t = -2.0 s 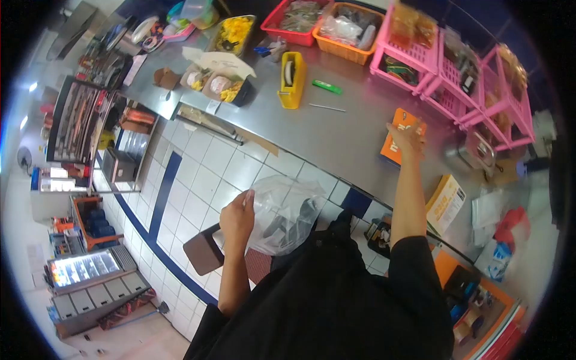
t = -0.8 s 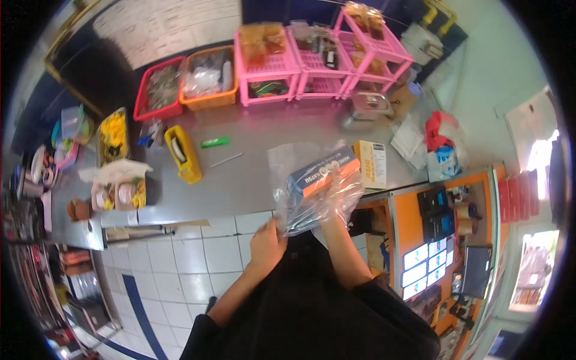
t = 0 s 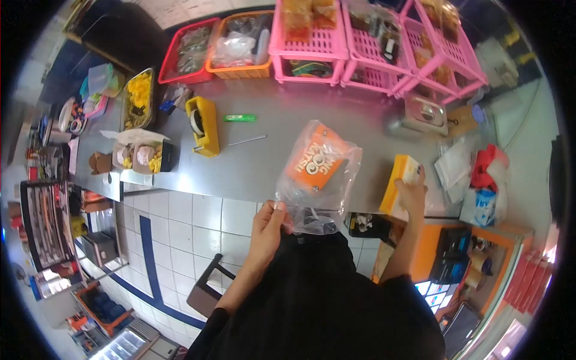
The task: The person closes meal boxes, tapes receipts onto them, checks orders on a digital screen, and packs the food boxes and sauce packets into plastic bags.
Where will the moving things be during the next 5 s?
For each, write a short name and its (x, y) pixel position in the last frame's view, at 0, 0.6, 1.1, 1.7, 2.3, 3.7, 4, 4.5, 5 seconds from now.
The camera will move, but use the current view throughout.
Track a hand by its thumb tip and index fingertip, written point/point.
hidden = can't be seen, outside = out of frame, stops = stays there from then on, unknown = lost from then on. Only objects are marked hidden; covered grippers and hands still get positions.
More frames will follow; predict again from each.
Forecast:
yellow and white meal box: (401, 186) (321, 164) stops
clear plastic carrier bag: (317, 178) (325, 173) (330, 174) (316, 170) (316, 170) (316, 170) (316, 170) (331, 169) (323, 177)
black plastic spoon with clear wrapping: hidden hidden hidden hidden (212, 1) (161, 47) (211, 74) (368, 182) (316, 197)
left hand: (280, 203)/(286, 214) (299, 236)/(302, 239) (285, 203)/(297, 211) (183, 168)/(200, 162) (152, 133)/(157, 125) (169, 60)/(176, 51) (229, 83)/(229, 84) (360, 193)/(364, 184) (328, 216)/(319, 202)
right hand: (396, 184)/(423, 167) (304, 155)/(347, 135) (377, 131)/(391, 115) (223, 27)/(230, 26) (214, 6)/(215, 7) (178, 42)/(187, 44) (321, 133)/(330, 105) (404, 158)/(411, 134) (392, 165)/(391, 137)

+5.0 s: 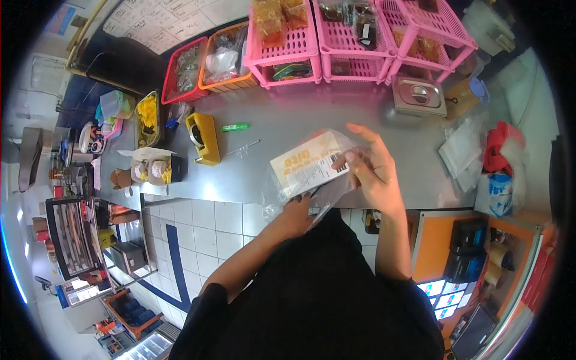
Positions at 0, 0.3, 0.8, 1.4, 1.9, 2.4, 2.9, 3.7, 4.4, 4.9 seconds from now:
bundle of clear plastic gloves: (221, 62) (221, 62) (221, 62) (221, 62) (221, 62) (225, 53) (194, 53) (208, 55) (214, 59) (217, 66)
clear plastic glove: hidden hidden hidden hidden hidden hidden hidden (229, 36) (240, 30) (226, 86)
left hand: (316, 213)/(308, 201) (268, 228)/(257, 219) (252, 244)/(256, 238) (173, 171)/(175, 167) (152, 168)/(155, 166) (157, 155)/(162, 153) (171, 63)/(171, 59) (181, 44)/(187, 51) (228, 66)/(225, 74) (215, 93)/(211, 83)
right hand: (350, 156)/(348, 127) (372, 143)/(369, 123) (328, 174)/(329, 155) (207, 70)/(212, 66) (221, 50)/(227, 48) (227, 32)/(232, 31) (222, 30)/(226, 32) (223, 32)/(230, 33) (252, 12)/(255, 8) (317, 125)/(323, 89)

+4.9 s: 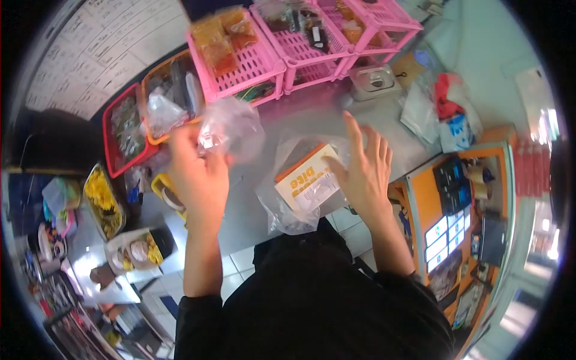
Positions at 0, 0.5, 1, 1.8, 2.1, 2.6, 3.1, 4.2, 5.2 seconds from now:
yellow and white meal box: (309, 179) (309, 179) (309, 179) (311, 181) (301, 172) (274, 205) (311, 192) (316, 165) (309, 165)
clear plastic carrier bag: (303, 184) (314, 196) (312, 184) (288, 169) (276, 157) (265, 187) (317, 188) (325, 164) (311, 170)
clear plastic glove: (230, 130) (329, 211) hidden hidden hidden hidden hidden hidden hidden
left hand: (219, 143)/(208, 132) (336, 221)/(334, 215) (306, 256)/(294, 246) (339, 166)/(325, 145) (327, 152)/(319, 151) (318, 232)/(300, 211) (288, 231)/(246, 209) (128, 177)/(129, 179) (197, 289)/(195, 294)
right hand: (344, 145)/(355, 110) (379, 180)/(376, 152) (400, 145)/(389, 120) (329, 204)/(338, 155) (304, 179)/(318, 150) (281, 192)/(282, 183) (314, 152)/(288, 155) (322, 167)/(329, 158) (325, 169)/(330, 164)

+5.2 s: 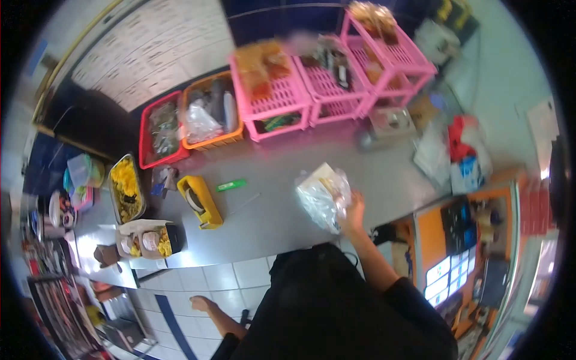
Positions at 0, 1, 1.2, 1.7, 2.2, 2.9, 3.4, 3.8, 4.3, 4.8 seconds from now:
yellow and white meal box: (322, 191) (322, 191) (322, 191) (322, 191) (322, 191) (322, 191) (322, 191) (322, 191) (365, 244) (491, 289)
clear plastic carrier bag: (324, 198) (327, 202) (328, 201) (328, 201) (340, 197) (338, 200) (339, 200) (338, 198) (384, 252) (497, 297)
left hand: (196, 290)/(193, 294) (323, 208)/(323, 200) (323, 208)/(323, 199) (319, 196)/(321, 195) (330, 206)/(332, 205) (339, 203)/(339, 204) (339, 200)/(339, 202) (336, 212)/(334, 207) (384, 223)/(382, 223) (487, 301)/(485, 303)
right hand: (335, 195)/(340, 191) (342, 208)/(345, 197) (340, 206)/(341, 196) (337, 207)/(340, 195) (339, 201)/(339, 203) (345, 199)/(337, 200) (345, 199)/(337, 202) (342, 203)/(340, 203) (383, 257)/(384, 248) (505, 302)/(504, 297)

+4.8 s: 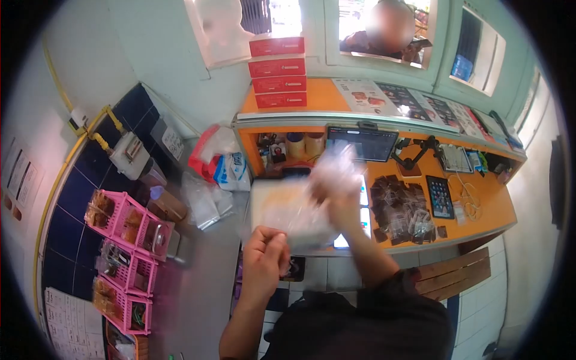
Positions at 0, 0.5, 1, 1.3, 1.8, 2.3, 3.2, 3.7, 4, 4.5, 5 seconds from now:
left hand: (278, 239)/(281, 243) (241, 343)/(246, 343) outside outside outside outside outside outside outside outside outside
right hand: (321, 179)/(312, 182) (360, 76)/(356, 69) (235, 216)/(226, 208) outside outside outside outside outside outside outside outside

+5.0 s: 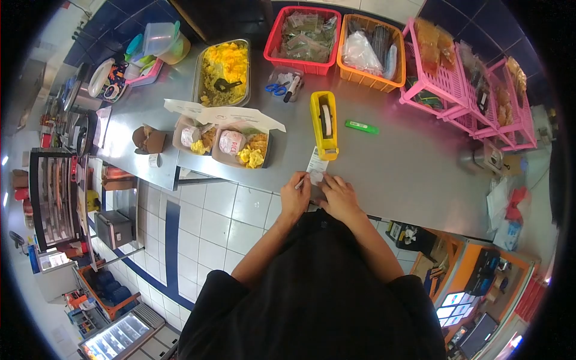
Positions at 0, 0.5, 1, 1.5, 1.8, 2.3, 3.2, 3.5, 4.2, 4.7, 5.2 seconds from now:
thin white stick: (301, 182) hidden hidden hidden hidden hidden hidden (310, 132) (310, 132) hidden hidden
orange Mang Katsu meal box: (241, 147) (241, 147) (243, 146) (260, 155) (269, 158) (270, 160) (257, 164) (252, 157) stops
left hand: (310, 178)/(308, 177) (306, 164)/(306, 150) (217, 162)/(218, 157) (235, 131)/(238, 112) (242, 162)/(240, 145) (235, 162)/(240, 152) (236, 179)/(252, 148) (280, 161)/(286, 142) (330, 166)/(331, 169) (249, 171)/(252, 185) (244, 174)/(238, 180)
right hand: (319, 202)/(321, 183) (317, 201)/(318, 183) (267, 157)/(283, 149) (288, 151)/(300, 123) (286, 172)/(286, 152) (284, 174)/(287, 158) (269, 187)/(254, 157) (258, 180)/(256, 155) (264, 178)/(255, 157) (262, 179)/(257, 150) (246, 175)/(248, 145)

